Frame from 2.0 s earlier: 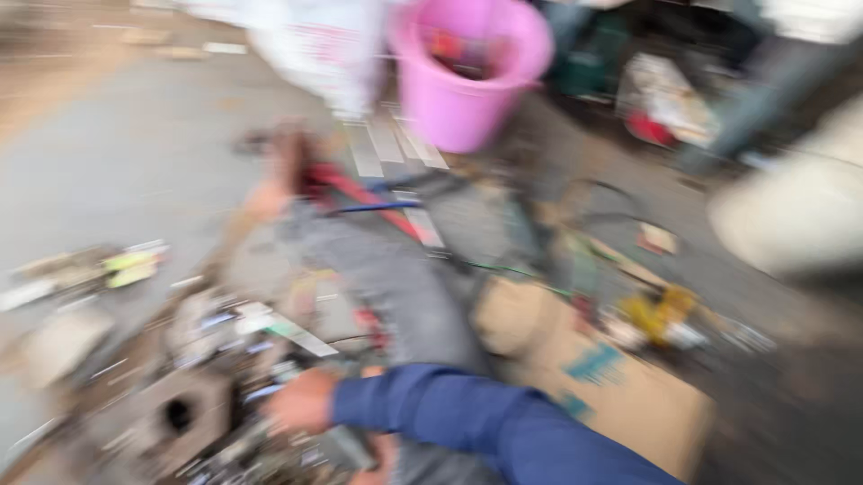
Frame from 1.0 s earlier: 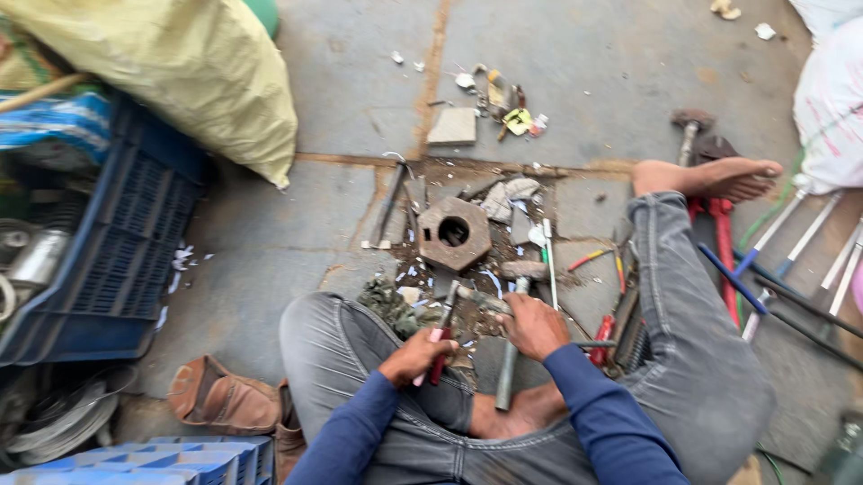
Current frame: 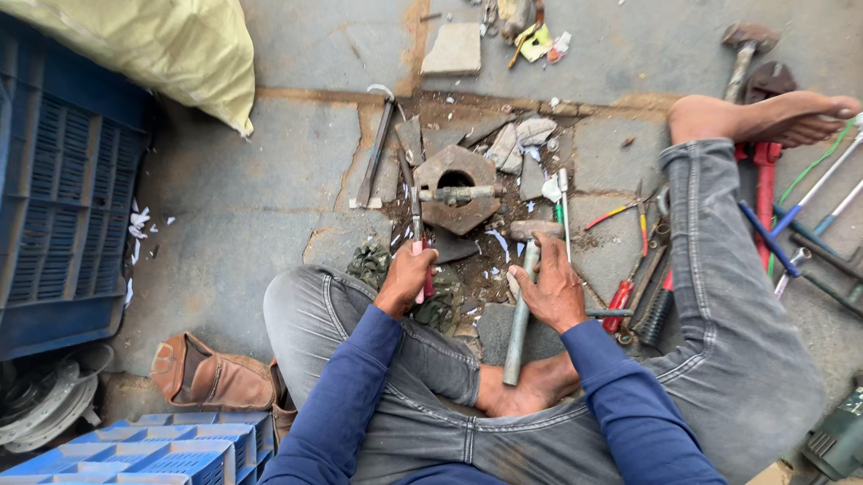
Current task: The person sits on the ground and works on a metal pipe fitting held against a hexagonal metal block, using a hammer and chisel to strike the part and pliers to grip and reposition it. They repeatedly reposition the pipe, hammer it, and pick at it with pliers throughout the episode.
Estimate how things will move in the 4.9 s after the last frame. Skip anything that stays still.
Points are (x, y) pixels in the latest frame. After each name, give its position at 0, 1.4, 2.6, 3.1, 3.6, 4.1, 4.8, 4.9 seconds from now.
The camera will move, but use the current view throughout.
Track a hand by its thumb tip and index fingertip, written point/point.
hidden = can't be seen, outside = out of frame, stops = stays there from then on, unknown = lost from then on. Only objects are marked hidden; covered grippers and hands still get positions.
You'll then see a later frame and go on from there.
grey metal pipe fitting: (461, 194) (488, 207) (420, 174) (418, 174) (429, 176) (445, 179) (426, 184) (414, 179)
pliers with pink and red handles: (419, 242) (431, 251) (399, 234) (396, 232) (391, 239) hidden hidden hidden
hammer with steel pipe handle: (523, 299) (523, 299) (523, 299) (526, 287) (483, 253) (426, 209) (414, 214) (414, 213)
left hand: (434, 252)/(430, 252) (426, 277)/(451, 260) (413, 239)/(410, 234) (409, 236)/(405, 232) (398, 236)/(399, 234) (658, 128)/(663, 127) (546, 180)/(548, 181) (460, 209)/(462, 211)
right hand: (513, 270)/(539, 231) (512, 204)/(521, 198) (511, 261)/(536, 254) (512, 276)/(516, 279) (425, 220)/(437, 204) (407, 212)/(430, 213) (404, 237)/(425, 232) (403, 237)/(424, 234)

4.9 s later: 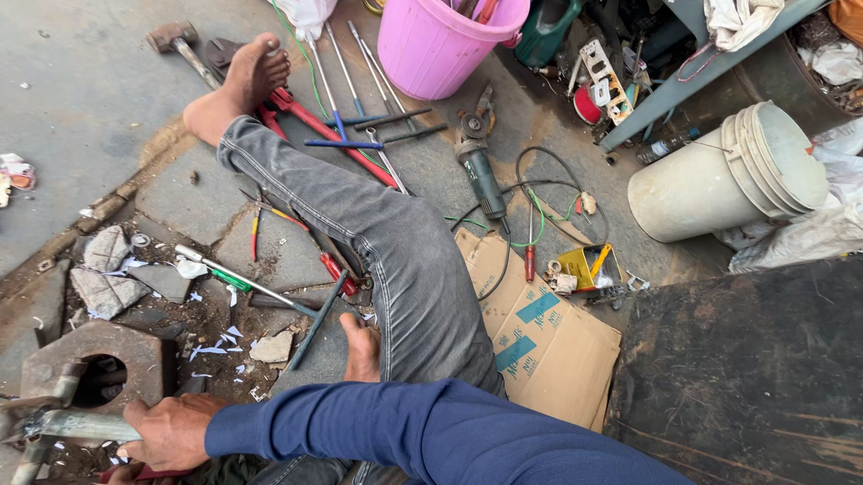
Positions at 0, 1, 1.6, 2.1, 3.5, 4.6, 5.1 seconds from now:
grey metal pipe fitting: (54, 401) (43, 451) (47, 421) (33, 431) (39, 403) (41, 405) hidden
pliers with pink and red handles: hidden outside (114, 474) (104, 467) (101, 441) (94, 445) hidden
hammer with steel pipe handle: (94, 426) (76, 456) (80, 411) (71, 435) (116, 378) (82, 382) hidden
left hand: (148, 356)/(153, 354) (125, 464)/(130, 462) (123, 462)/(113, 471) (113, 453)/(95, 469) (129, 426)/(109, 447) (118, 431)/(106, 444) unknown
right hand: (114, 457)/(137, 420) (109, 438)/(127, 441) (134, 388)/(162, 389) (117, 407)/(138, 396) (92, 444)/(110, 436) (50, 451)/(78, 445) unknown

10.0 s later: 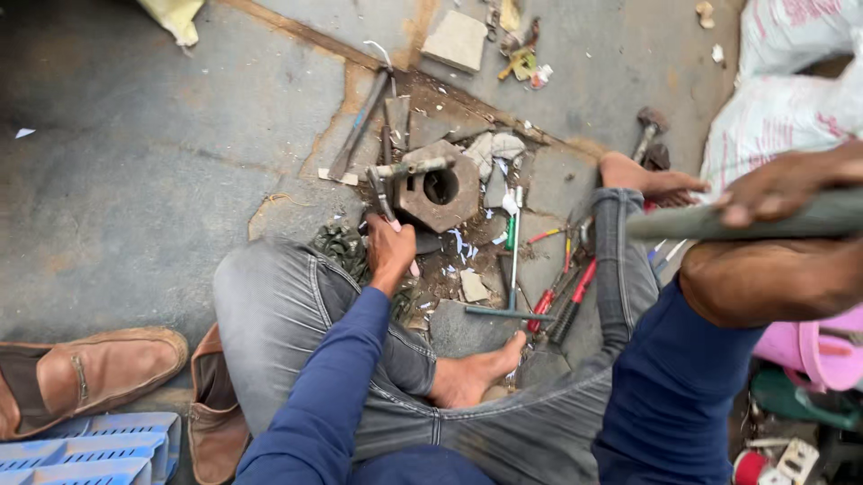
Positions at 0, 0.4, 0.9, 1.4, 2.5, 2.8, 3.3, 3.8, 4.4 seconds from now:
grey metal pipe fitting: (411, 167) (413, 168) (427, 150) (467, 146) (474, 181) (469, 179) (448, 175) (411, 170) (415, 168)
pliers with pink and red handles: (391, 220) (391, 219) (400, 222) (421, 225) (419, 237) (416, 240) (401, 234) (384, 229) (389, 222)
hammer with steel pipe handle: (769, 216) (470, 244) (471, 294) (465, 298) (460, 300) (460, 300) (460, 300) (460, 300) (533, 270)
left hand: (404, 227)/(380, 221) (405, 212)/(384, 208) (413, 225)/(417, 216) (425, 239)/(445, 219) (429, 257)/(438, 231) (426, 260)/(434, 234) (413, 251)/(415, 232) (402, 243)/(390, 233) (407, 234)/(388, 229)
right hand: (756, 233)/(726, 205) (472, 256)/(464, 259) (474, 283)/(456, 304) (446, 285)/(447, 297) (515, 177)/(512, 173) (512, 167)/(507, 169) (488, 159)/(481, 166) (461, 281)/(474, 281) (535, 259)/(517, 256)

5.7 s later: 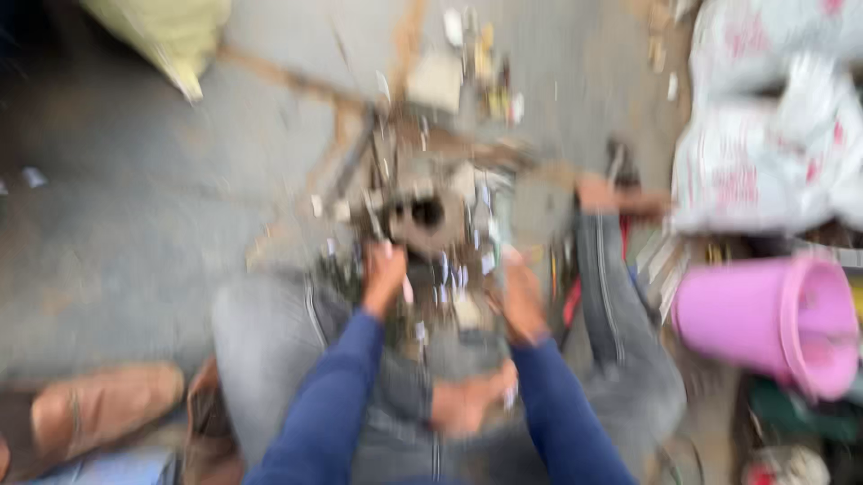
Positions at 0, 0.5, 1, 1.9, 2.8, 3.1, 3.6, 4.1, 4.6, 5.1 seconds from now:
grey metal pipe fitting: (402, 193) (401, 195) (407, 197) (403, 201) (402, 201) (402, 199) (400, 194) (404, 168) (406, 137) (381, 123)
pliers with pink and red handles: (384, 245) (387, 245) (390, 248) (388, 252) (380, 249) (379, 247) (379, 248) (365, 223) (357, 178) (339, 176)
hammer with steel pipe handle: (507, 242) (453, 252) (607, 213) (476, 246) (464, 302) (466, 313) (476, 323) (482, 326) (455, 237) (455, 237)
small dark metal piece: hidden hidden hidden hidden hidden hidden hidden hidden (520, 225) (468, 156)
left hand: (406, 260)/(373, 251) (401, 246)/(380, 245) (401, 253)/(376, 251) (404, 255)/(374, 247) (397, 256)/(376, 253) (396, 257)/(374, 252) (396, 258)/(376, 251) (383, 235)/(373, 226) (371, 196)/(368, 177) (356, 190)/(351, 174)
right hand: (518, 259)/(495, 278) (456, 250)/(449, 264) (564, 235)/(530, 250) (465, 262)/(463, 258) (460, 304)/(446, 327) (448, 310)/(439, 330) (449, 317)/(440, 334) (426, 335)/(435, 354) (516, 221)/(518, 218) (465, 155)/(469, 150)

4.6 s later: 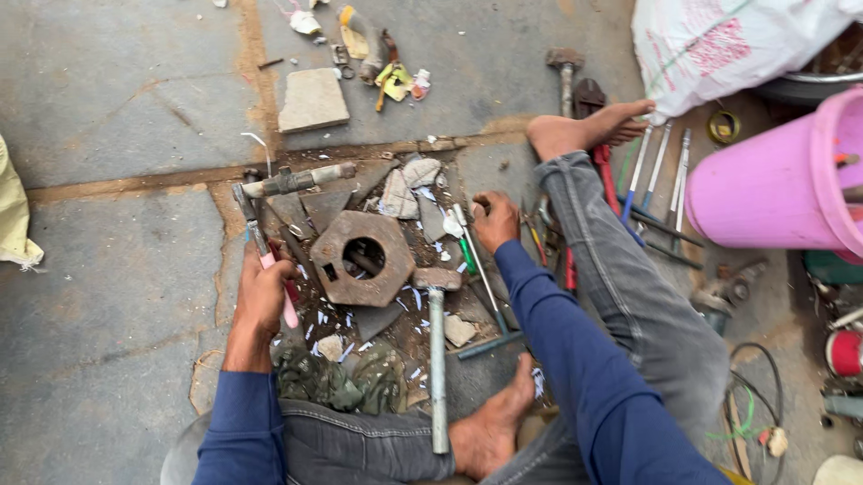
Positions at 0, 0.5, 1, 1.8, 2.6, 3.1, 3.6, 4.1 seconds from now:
grey metal pipe fitting: (299, 181) (267, 174) (266, 163) (259, 158) (265, 161) stops
pliers with pink and red handles: (266, 255) (249, 256) (252, 242) (250, 237) (251, 242) stops
small dark metal piece: (480, 206) (388, 159) (359, 155) (353, 188) (236, 35) hidden hidden hidden
left hand: (291, 267)/(280, 245) (275, 264)/(263, 246) (273, 248)/(262, 230) stops
right hand: (473, 204)/(475, 199) (383, 159)/(385, 151) (356, 164)/(349, 152) (380, 187)/(368, 186) (264, 56)/(250, 68) outside outside (219, 0)/outside

